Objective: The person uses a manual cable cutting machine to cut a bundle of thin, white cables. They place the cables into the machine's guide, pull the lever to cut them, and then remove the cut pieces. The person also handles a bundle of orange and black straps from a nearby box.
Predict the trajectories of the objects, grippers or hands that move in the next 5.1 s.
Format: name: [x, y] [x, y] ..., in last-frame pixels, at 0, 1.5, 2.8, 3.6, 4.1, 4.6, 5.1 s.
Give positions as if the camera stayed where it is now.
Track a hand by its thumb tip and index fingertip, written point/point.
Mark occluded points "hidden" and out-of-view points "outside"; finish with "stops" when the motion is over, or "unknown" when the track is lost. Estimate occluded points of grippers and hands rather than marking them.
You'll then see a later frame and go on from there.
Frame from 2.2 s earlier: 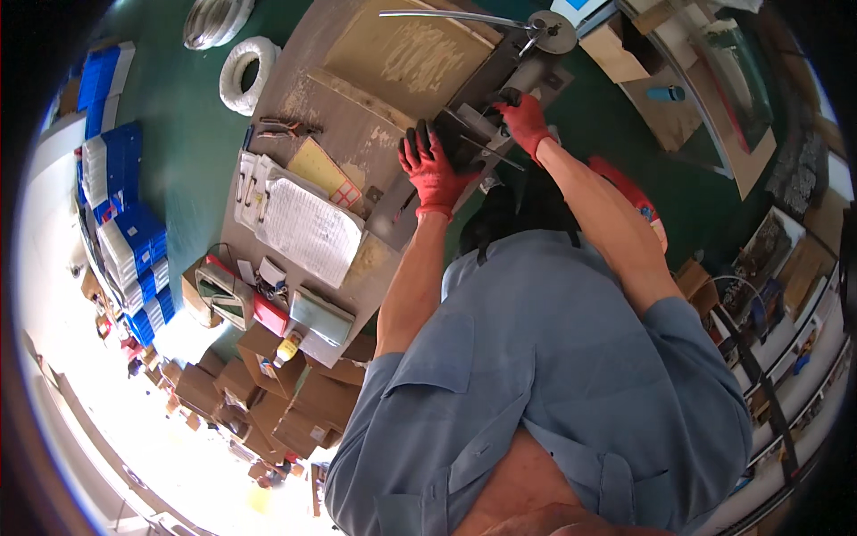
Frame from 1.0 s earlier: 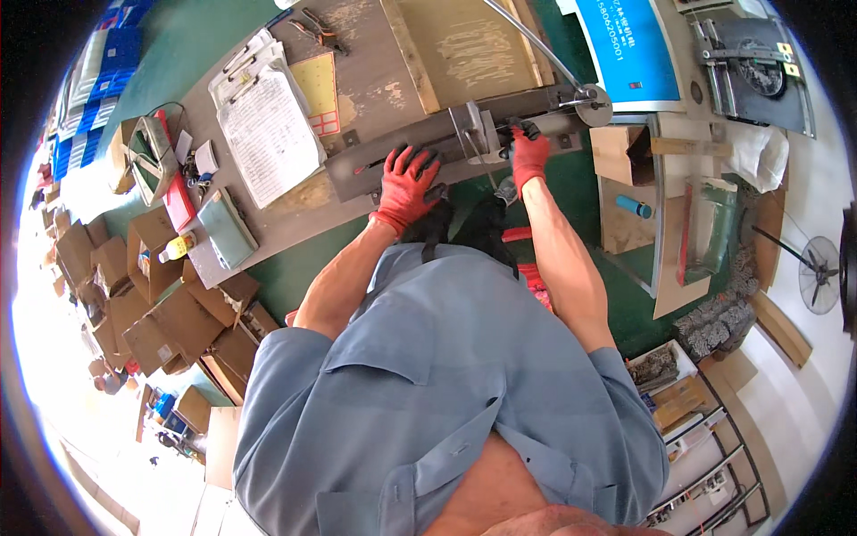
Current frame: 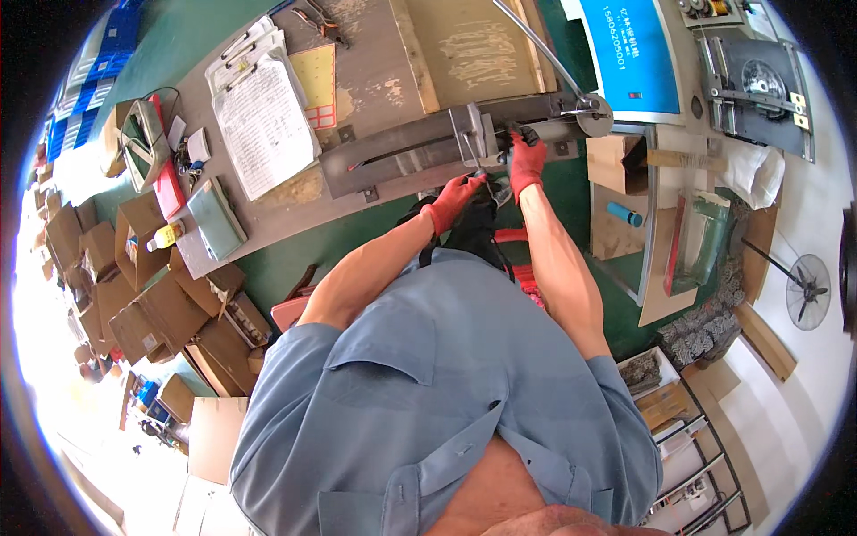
thin metal clamp handle: [478, 165] [445, 144] [438, 121] [423, 125] [426, 126] stops
left hand: [459, 181]/[481, 173] [432, 164]/[420, 158] [417, 124]/[392, 85] [396, 147]/[393, 129] [422, 122]/[425, 118] [411, 122]/[421, 121] [401, 130]/[411, 130]
right hand: [509, 128]/[511, 129] [508, 126]/[509, 126] [515, 138]/[516, 131] [518, 97]/[504, 80] [452, 104]/[447, 96] [427, 100]/[423, 91] [444, 39]/[436, 33]

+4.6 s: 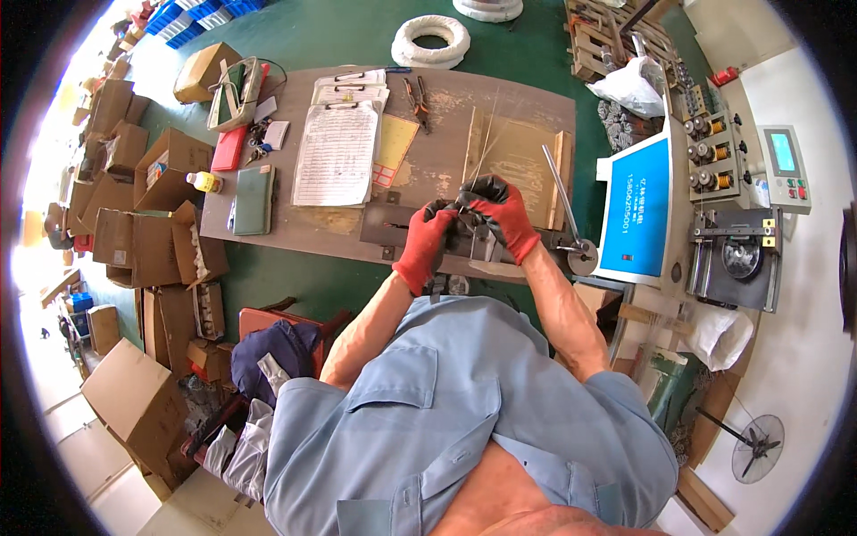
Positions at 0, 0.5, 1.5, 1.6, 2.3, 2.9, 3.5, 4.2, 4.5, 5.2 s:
thin wire strands: [479, 163] [473, 181] [497, 198] [497, 198] [481, 175] [478, 185] [506, 179] [523, 244] [524, 244] hidden
left hand: [452, 209]/[458, 212] [443, 211]/[449, 214] [451, 228]/[455, 224] [451, 229]/[454, 224] [448, 216]/[451, 213] [458, 227]/[456, 223] [478, 236]/[479, 232] [519, 264]/[514, 266] [524, 265]/[517, 273] [445, 296]/[441, 291]
right hand: [469, 199]/[469, 191] [498, 162]/[495, 155] [501, 163]/[484, 166] [504, 162]/[486, 165] [476, 200]/[469, 187] [497, 183]/[491, 178] [492, 210]/[488, 204] [540, 260]/[538, 261] [548, 270]/[546, 271] [484, 271]/[485, 274]

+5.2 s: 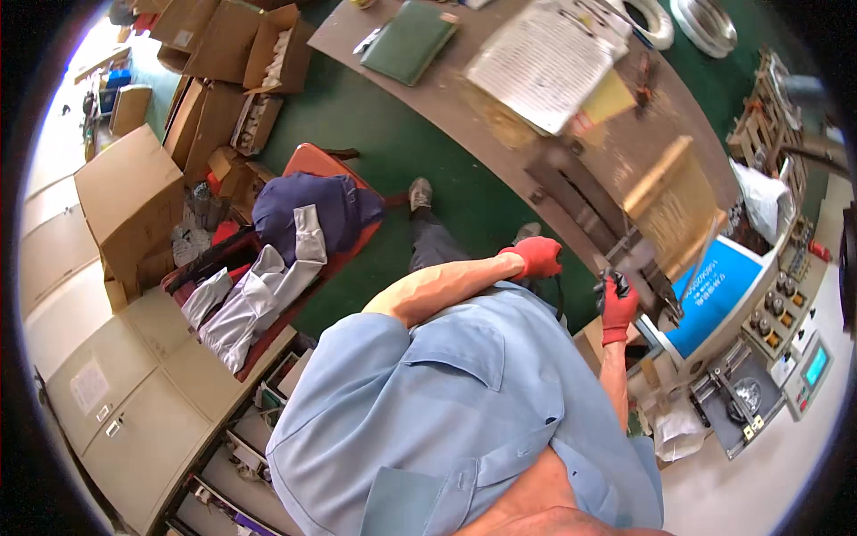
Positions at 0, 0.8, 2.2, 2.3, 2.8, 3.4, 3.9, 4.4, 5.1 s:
left hand: [558, 269]/[551, 258] [396, 209]/[399, 204] [400, 154]/[400, 139] [400, 152]/[400, 135] [393, 155]/[397, 140] [388, 152]/[393, 139] [383, 142]/[385, 130] stops
right hand: [608, 275]/[605, 277] [484, 203]/[488, 202] [510, 77]/[512, 74] [501, 71]/[503, 67] [456, 85]/[457, 68] [451, 81]/[448, 65] [465, 30]/[479, 25] outside [437, 65]/[433, 55]

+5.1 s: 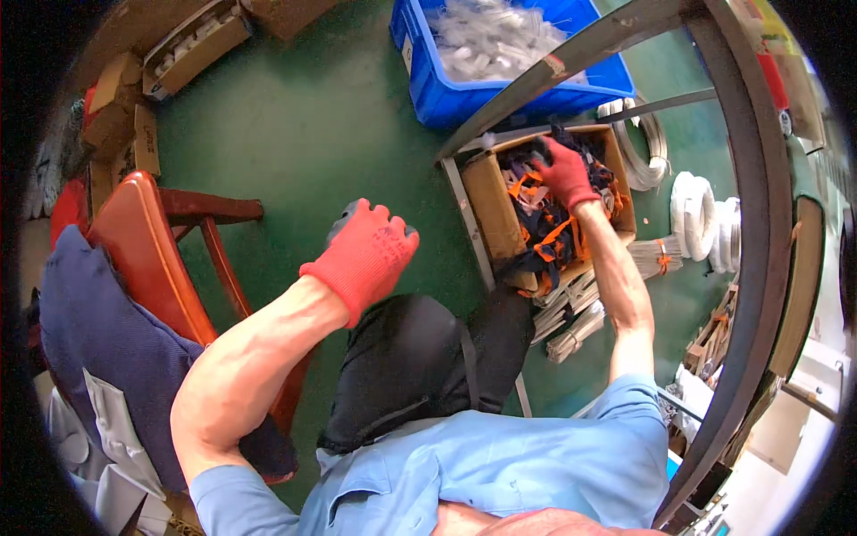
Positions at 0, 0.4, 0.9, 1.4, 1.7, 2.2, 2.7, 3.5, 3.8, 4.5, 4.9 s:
tangle of orange and black straps: [556, 208] [560, 200] [558, 208] [564, 207] [561, 208] [563, 211] [573, 224] [573, 224] [573, 224] hidden hidden
knotted white rope: hidden hidden [550, 174] [550, 174] [532, 175] [600, 158] [605, 153] [572, 174] [463, 246] [565, 394] hidden
left hand: [380, 268]/[397, 238] [377, 269]/[399, 233] [379, 271]/[401, 236] [379, 267]/[401, 233] [375, 265]/[400, 232] [379, 268]/[402, 233] [374, 259]/[399, 223] [446, 262]/[445, 243] [455, 202]/[485, 221] [545, 467]/[585, 414] unknown
right hand: [536, 157]/[541, 137] [520, 204]/[515, 172] [585, 219]/[580, 207] [581, 216]/[583, 196] [546, 181]/[537, 166] [592, 168]/[598, 153] [667, 168]/[667, 160] [622, 198]/[629, 180] [496, 295]/[499, 268] [625, 433]/[617, 382] unknown

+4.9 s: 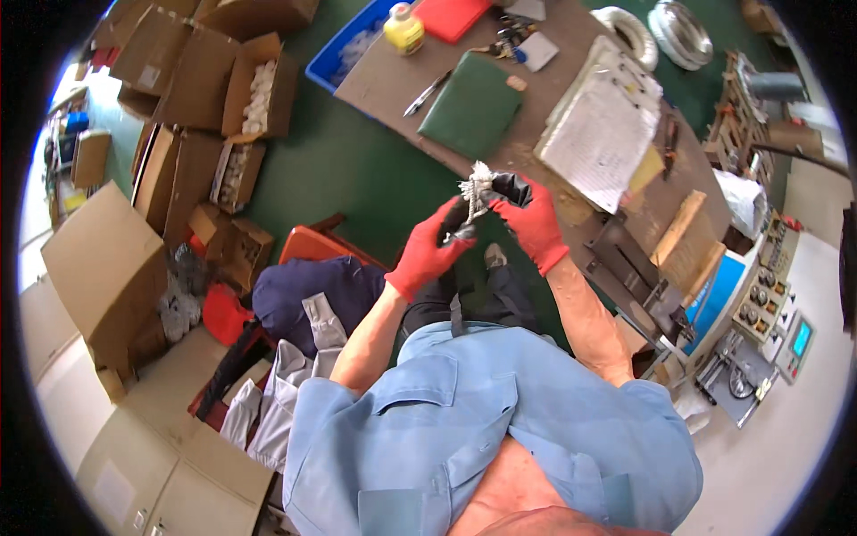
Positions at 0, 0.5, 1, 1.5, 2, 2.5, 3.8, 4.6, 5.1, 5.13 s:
knotted white rope: [475, 197] [595, 255] [671, 299] [670, 337] [686, 314] [703, 282] [695, 314] [663, 321] [673, 322] [675, 322]
left hand: [467, 234]/[463, 197] [604, 245]/[621, 201] [668, 298]/[682, 263] [681, 319]/[699, 293] [693, 304]/[713, 282] [710, 270]/[724, 253] [690, 307]/[712, 301] [660, 320]/[676, 307] [682, 322]/[693, 304] [683, 322]/[695, 305]
right hand: [490, 197]/[487, 181] [625, 253]/[619, 246] [682, 323]/[705, 300] [690, 340]/[702, 323] [696, 321]/[713, 303] [709, 292]/[728, 280] [706, 319]/[719, 312] [670, 323]/[676, 310] [688, 323]/[699, 317] [689, 324]/[700, 317]

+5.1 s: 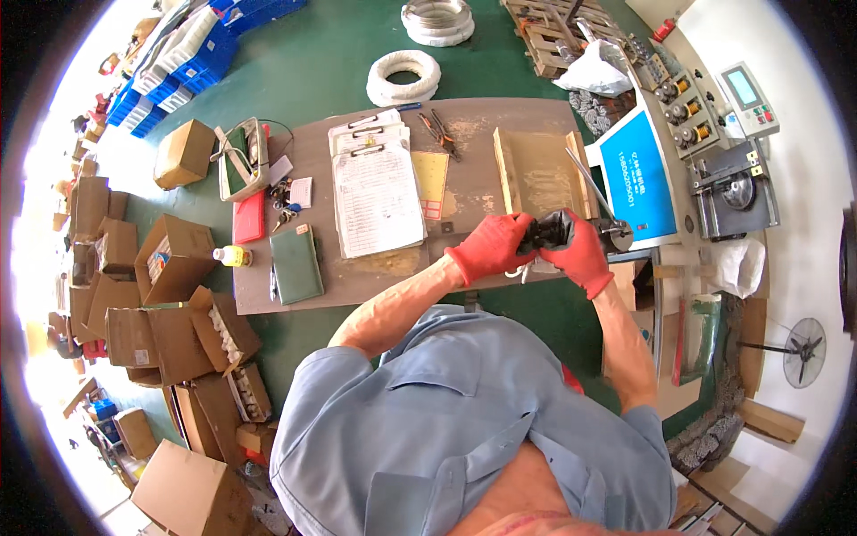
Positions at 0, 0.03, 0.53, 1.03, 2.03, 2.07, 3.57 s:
knotted white rope: [526, 261] [528, 260] [532, 255] [545, 254] [552, 236] [555, 236] [553, 226]
left hand: [532, 254]/[525, 230] [532, 252]/[526, 229] [524, 262]/[530, 234] [531, 254]/[542, 228] [536, 224]/[543, 200] [538, 216]/[540, 193] [528, 234]/[550, 211]
right hand: [539, 248]/[549, 230] [540, 247]/[549, 228] [540, 245]/[543, 233] [551, 247]/[561, 229] [565, 237]/[579, 220] [567, 237]/[582, 219] [561, 215]/[564, 199]

